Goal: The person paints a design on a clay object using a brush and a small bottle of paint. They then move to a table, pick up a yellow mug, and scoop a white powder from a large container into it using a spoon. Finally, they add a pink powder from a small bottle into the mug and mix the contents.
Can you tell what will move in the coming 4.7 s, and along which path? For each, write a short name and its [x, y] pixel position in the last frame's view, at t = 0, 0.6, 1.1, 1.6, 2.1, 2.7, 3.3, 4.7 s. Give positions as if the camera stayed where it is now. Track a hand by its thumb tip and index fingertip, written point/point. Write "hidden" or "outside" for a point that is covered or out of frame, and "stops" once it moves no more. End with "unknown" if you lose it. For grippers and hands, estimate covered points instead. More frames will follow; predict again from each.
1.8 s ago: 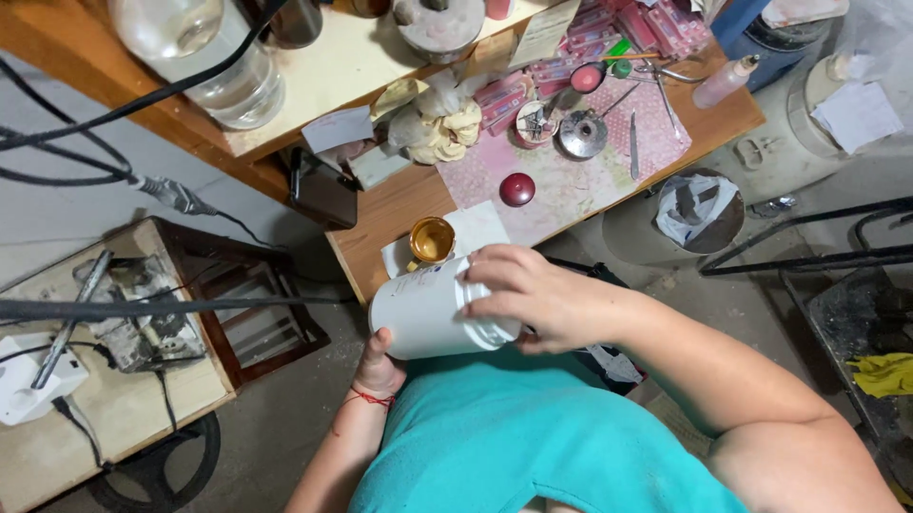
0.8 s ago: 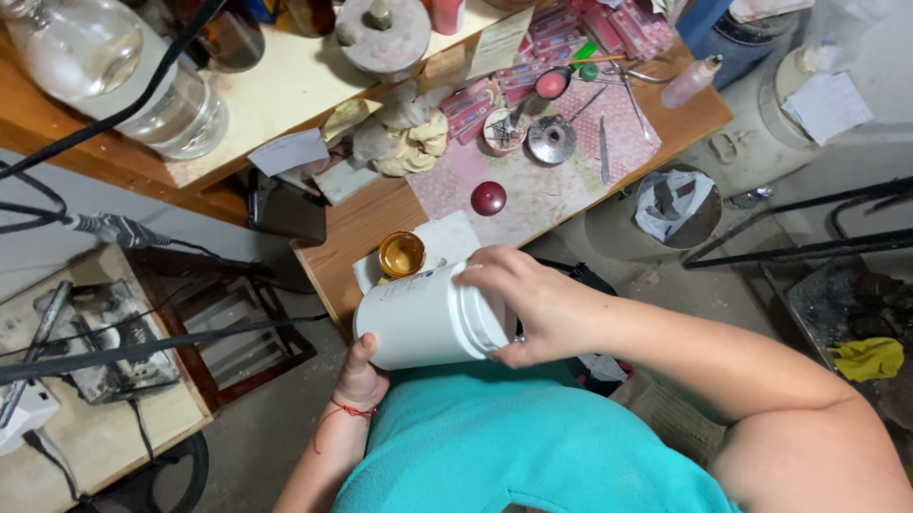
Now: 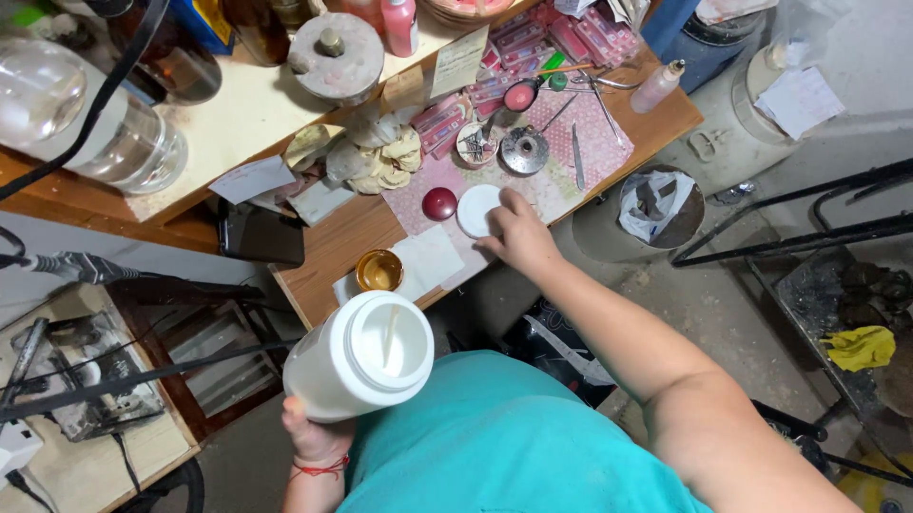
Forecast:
large white plastic jar: [357, 359] [345, 380] [353, 376] [356, 377] [358, 377] [357, 368] [359, 367] [345, 340]
white plastic spoon: [389, 339] [376, 354] [381, 348] [385, 352] hidden hidden hidden [396, 294]
small green burner cap: [558, 81] [563, 85] [566, 87] [524, 151] [500, 166] stops
left hand: [290, 406]/[321, 342] [277, 436]/[309, 359] [289, 427]/[314, 358] [290, 432]/[316, 363] [276, 407]/[307, 370] [286, 385]/[317, 381] [289, 385]/[321, 364] [270, 383]/[315, 359]
right hand: [481, 241]/[495, 215] [567, 95]/[568, 83] [566, 92]/[579, 86] [524, 162]/[534, 150] [365, 385]/[365, 385] [394, 360]/[401, 357] [419, 368]/[418, 360] [433, 288]/[425, 276]

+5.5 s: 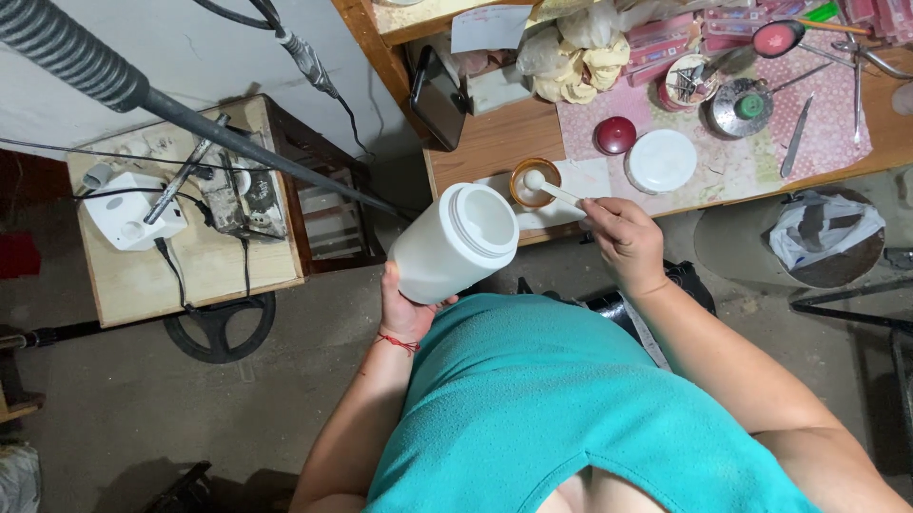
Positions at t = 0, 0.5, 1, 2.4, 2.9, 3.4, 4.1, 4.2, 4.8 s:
large white plastic jar: [452, 244] [460, 248] [489, 266] [456, 246] [459, 250] [466, 254] [476, 256] [474, 255] [472, 249]
white plastic spoon: [559, 191] [557, 236] hidden [565, 184] [558, 192] [521, 251] [529, 241] [534, 234] [546, 223]
left hand: [383, 259]/[426, 255] [385, 261]/[430, 253] [437, 264]/[455, 249] [392, 260]/[428, 256] [388, 263]/[428, 257] [392, 260]/[432, 252] [412, 262]/[438, 248] [402, 263]/[437, 250] [399, 256]/[436, 255]
right hand: [583, 218]/[581, 204] [590, 241]/[585, 230] [549, 278]/[560, 276] [605, 196]/[601, 183] [584, 221]/[579, 209] [551, 249]/[534, 250] [550, 232]/[539, 228] [566, 225]/[554, 220] [591, 218]/[580, 213]

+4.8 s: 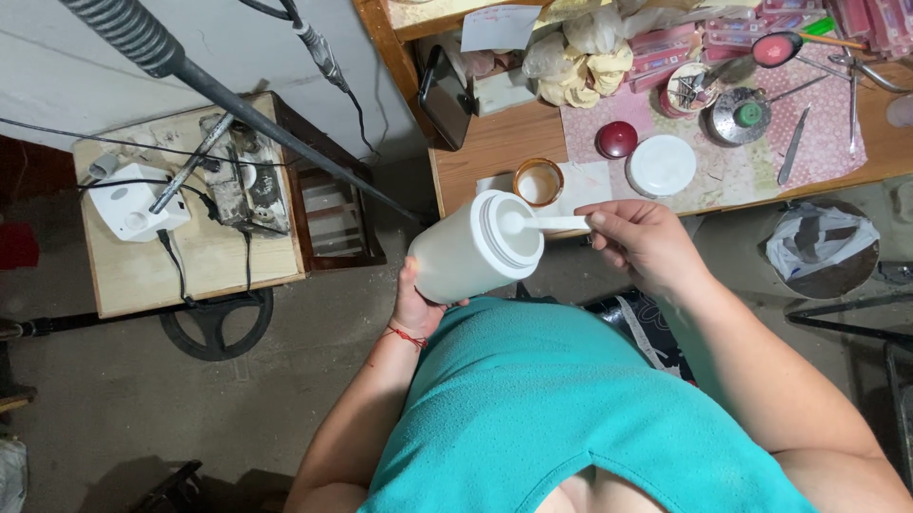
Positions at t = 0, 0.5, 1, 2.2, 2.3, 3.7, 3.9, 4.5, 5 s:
white plastic spoon: [548, 222] [560, 190] [559, 194] [535, 231] [537, 229] [560, 192] [559, 193] [520, 249] [504, 242]
right hand: [593, 218]/[582, 213] [587, 213]/[584, 196] [583, 222]/[579, 209] [570, 221]/[560, 220] [575, 217]/[566, 216] [585, 222]/[580, 206] [584, 223]/[580, 209] [543, 245]/[527, 245] [610, 197]/[666, 120]

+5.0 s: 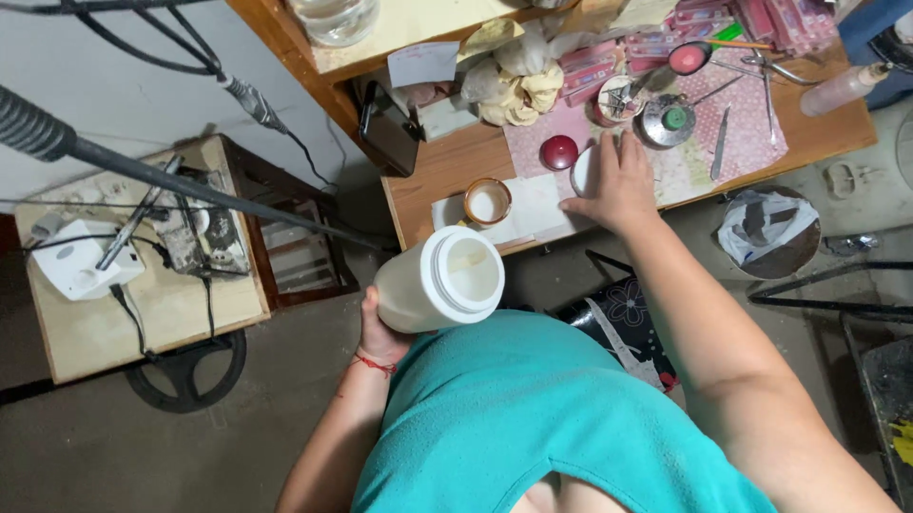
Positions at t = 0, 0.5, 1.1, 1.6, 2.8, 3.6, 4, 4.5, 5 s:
large white plastic jar: [438, 281] [470, 269] [499, 293] [497, 275] [522, 266] [535, 272] stops
white round jar lid: [596, 172] [539, 261] [578, 312] [571, 305] [581, 304] [618, 290] [613, 283] [622, 296] [616, 291]
left hand: [364, 284]/[404, 271] [402, 263]/[431, 261] [436, 267]/[461, 288] [428, 272]/[467, 258] [431, 247]/[486, 272] [462, 243]/[496, 266] [465, 238]/[499, 271] [484, 248]/[514, 258] [479, 240]/[510, 243]
right hand: [562, 209]/[604, 133] [536, 320]/[520, 231] [575, 377]/[559, 310] [561, 353]/[560, 259] [593, 386]/[634, 247] [605, 287]/[638, 209] [610, 339]/[616, 230] [619, 306]/[642, 214] [612, 305]/[632, 219]

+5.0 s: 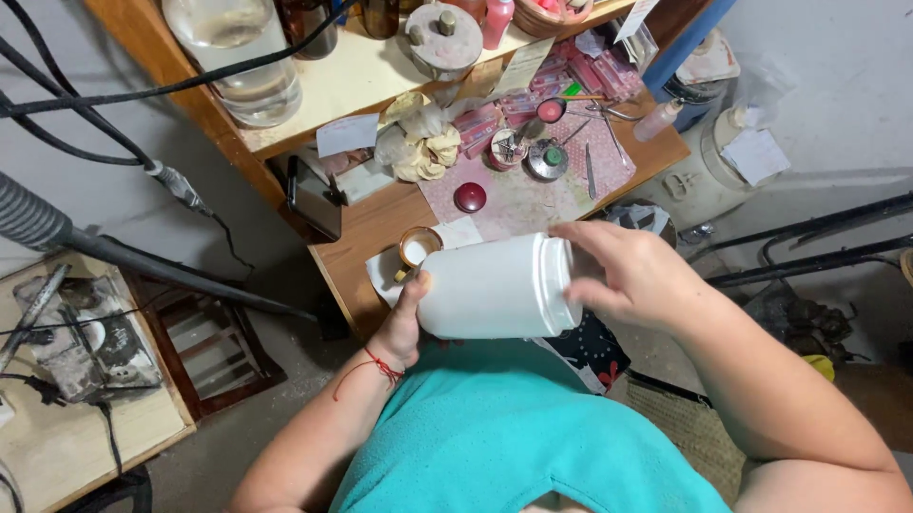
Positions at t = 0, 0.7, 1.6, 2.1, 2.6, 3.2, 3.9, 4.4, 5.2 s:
large white plastic jar: [492, 288] [492, 280] [633, 126] hidden hidden hidden hidden hidden hidden
white round jar lid: [562, 284] [554, 277] [703, 9] hidden hidden hidden hidden hidden hidden
small pink bottle: [498, 24] [498, 24] [498, 24] [498, 24] [498, 24] [498, 24] [498, 24] [515, 47] [454, 294]
small white bottle cap: hidden outside outside outside outside outside outside [517, 28] hidden
thin pink-tipped mixing stick: hidden hidden hidden hidden hidden hidden [405, 216] [390, 249] [435, 289]
left hand: [433, 271]/[457, 272] [411, 263]/[452, 286] [507, 317]/[480, 233] [394, 364]/[372, 311] [385, 394]/[368, 341] [424, 368]/[415, 328] [432, 217]/[453, 221] [418, 275]/[409, 271] [454, 295]/[446, 288]
right hand: [562, 296]/[556, 226] [571, 347]/[547, 230] [681, 169]/[643, 54] unknown

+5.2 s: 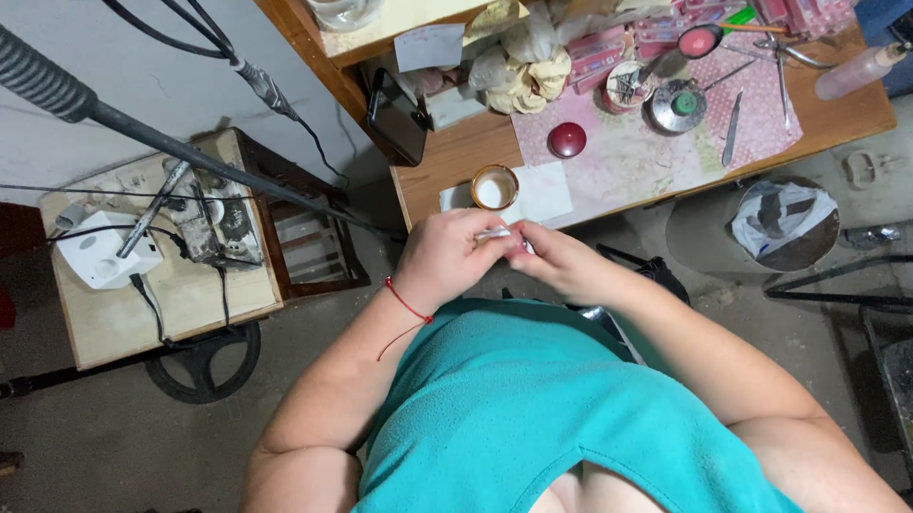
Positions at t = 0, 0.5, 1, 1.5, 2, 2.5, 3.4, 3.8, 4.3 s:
small pink bottle: [514, 244] [509, 257] [502, 242] [498, 234] [506, 220] [537, 202] [539, 177] [529, 176] [524, 167]
small white bottle cap: hidden hidden hidden hidden [483, 221] [473, 219] [459, 214] [460, 204] [459, 204]
thin pink-tipped mixing stick: [494, 234] [521, 229] [496, 219] [492, 212] [481, 184] [499, 212] [479, 199] stops
left hand: [512, 244]/[505, 235] [503, 242]/[482, 245] [494, 227]/[477, 227] [493, 219]/[472, 223] [488, 195]/[464, 208] [500, 224]/[480, 241] [464, 203]/[466, 218] [466, 196]/[465, 212] [465, 194]/[465, 210]
right hand: [508, 259]/[512, 253] [500, 266]/[504, 264] [489, 257]/[499, 246] [488, 249]/[493, 229] [498, 240]/[508, 212] [504, 215]/[511, 205] [518, 187]/[521, 181] [512, 186]/[518, 165] [508, 173]/[513, 160]

